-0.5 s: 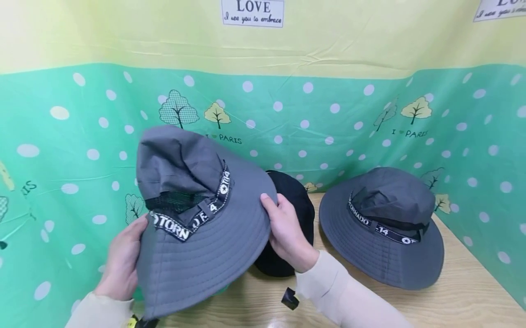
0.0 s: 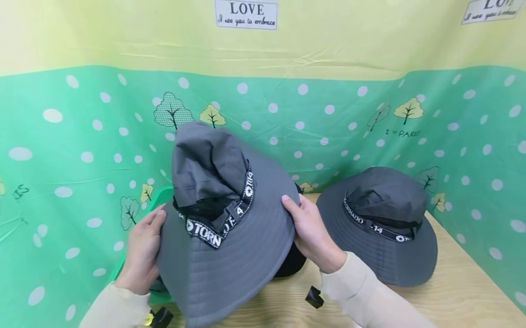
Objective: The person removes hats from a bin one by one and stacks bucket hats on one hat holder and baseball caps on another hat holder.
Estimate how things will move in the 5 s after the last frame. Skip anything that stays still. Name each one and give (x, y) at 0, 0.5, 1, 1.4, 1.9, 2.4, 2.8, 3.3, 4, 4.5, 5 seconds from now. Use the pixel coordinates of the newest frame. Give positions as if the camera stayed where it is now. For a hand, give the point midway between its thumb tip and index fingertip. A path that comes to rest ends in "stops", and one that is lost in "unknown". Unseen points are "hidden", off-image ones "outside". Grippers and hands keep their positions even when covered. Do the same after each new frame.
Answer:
gray bucket hat with lettered band: (222, 214) (271, 209) (321, 207) (356, 203) (382, 199) (386, 197) (390, 198) (387, 206) (383, 219) stops
left hand: (159, 206) (203, 195) (250, 191) (287, 190) (317, 189) (329, 188) (332, 190) (327, 196) (326, 213) (325, 218) (329, 222)
right hand: (278, 198) (325, 195) (373, 196) (405, 197) unknown

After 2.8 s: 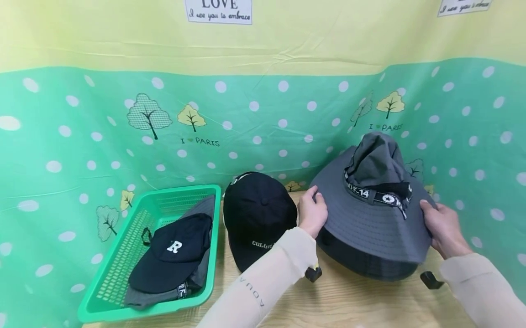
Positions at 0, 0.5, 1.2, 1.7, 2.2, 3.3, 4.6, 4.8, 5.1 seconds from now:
gray bucket hat with lettered band: (374, 194) (372, 202) (369, 215) (368, 217) stops
left hand: (316, 188) (313, 194) (312, 212) (312, 216) (316, 220) (312, 227) (279, 252) (261, 249) (223, 238)
right hand: (420, 204) (420, 215) (415, 222) (410, 224) (407, 227) unknown

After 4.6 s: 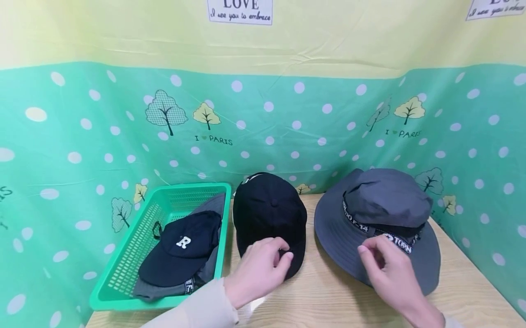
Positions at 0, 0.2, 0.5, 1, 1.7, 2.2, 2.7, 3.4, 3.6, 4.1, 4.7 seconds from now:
navy baseball cap with white R: (182, 245) (182, 245) (182, 245) (182, 245) (182, 245) (182, 245) (179, 242) (175, 237) (171, 236) (160, 237) (165, 234)
left hand: (288, 254) (270, 250) (232, 236) (200, 224) (179, 227) (176, 228) unknown
right hand: (361, 253) (339, 258) (298, 266) (254, 270) (220, 268) (212, 271) (211, 271) (212, 272) (212, 272) (213, 267) (210, 249)

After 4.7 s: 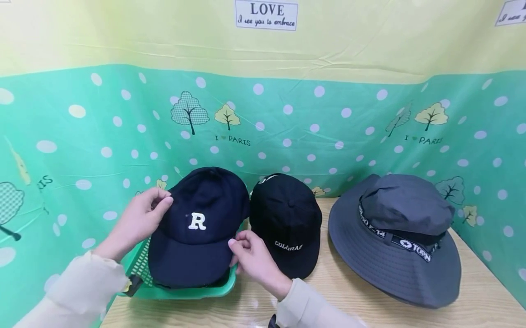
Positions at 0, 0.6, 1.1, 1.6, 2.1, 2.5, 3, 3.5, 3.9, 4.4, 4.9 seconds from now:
navy baseball cap with white R: (197, 226) (206, 232) (204, 228) (206, 219) (249, 175) (281, 171) (290, 189) (292, 217) (289, 226) (287, 226) (285, 227)
left hand: (166, 200) (164, 217) (159, 235) (162, 214) (211, 175) (240, 174) (256, 196) (254, 219) (255, 238) (256, 247) (256, 252)
right hand: (228, 245) (234, 236) (237, 235) (239, 225) (281, 176) (310, 177) (316, 199) (319, 228) (317, 239) (312, 243) (311, 245)

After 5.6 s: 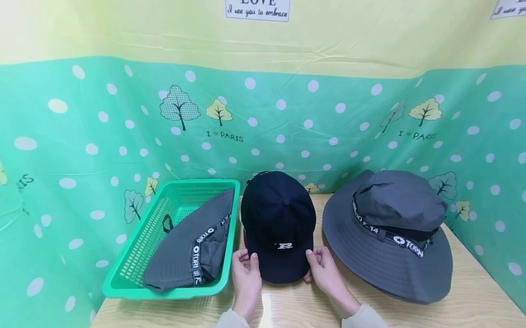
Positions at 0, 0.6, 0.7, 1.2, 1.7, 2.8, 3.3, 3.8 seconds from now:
left hand: (248, 255) (251, 272) (251, 272) (231, 257) (204, 231) (189, 203) (180, 216) (179, 225)
right hand: (306, 253) (305, 273) (303, 273) (293, 270) (269, 261) (224, 259) (223, 263) (223, 263)

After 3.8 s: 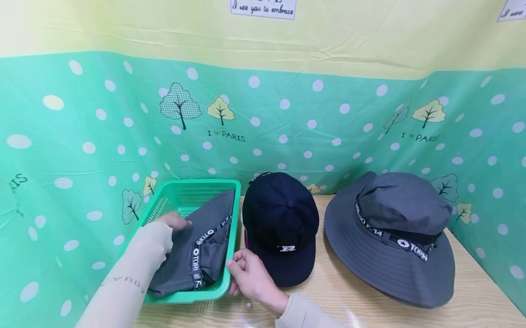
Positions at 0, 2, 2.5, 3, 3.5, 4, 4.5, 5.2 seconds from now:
gray bucket hat with lettered band: (196, 246) hidden (185, 240) (190, 242) (186, 243) (149, 257) (155, 269) (151, 267)
right hand: (224, 266) (224, 267) (224, 266) (224, 265) (224, 264) (210, 230) (200, 208) (216, 235)

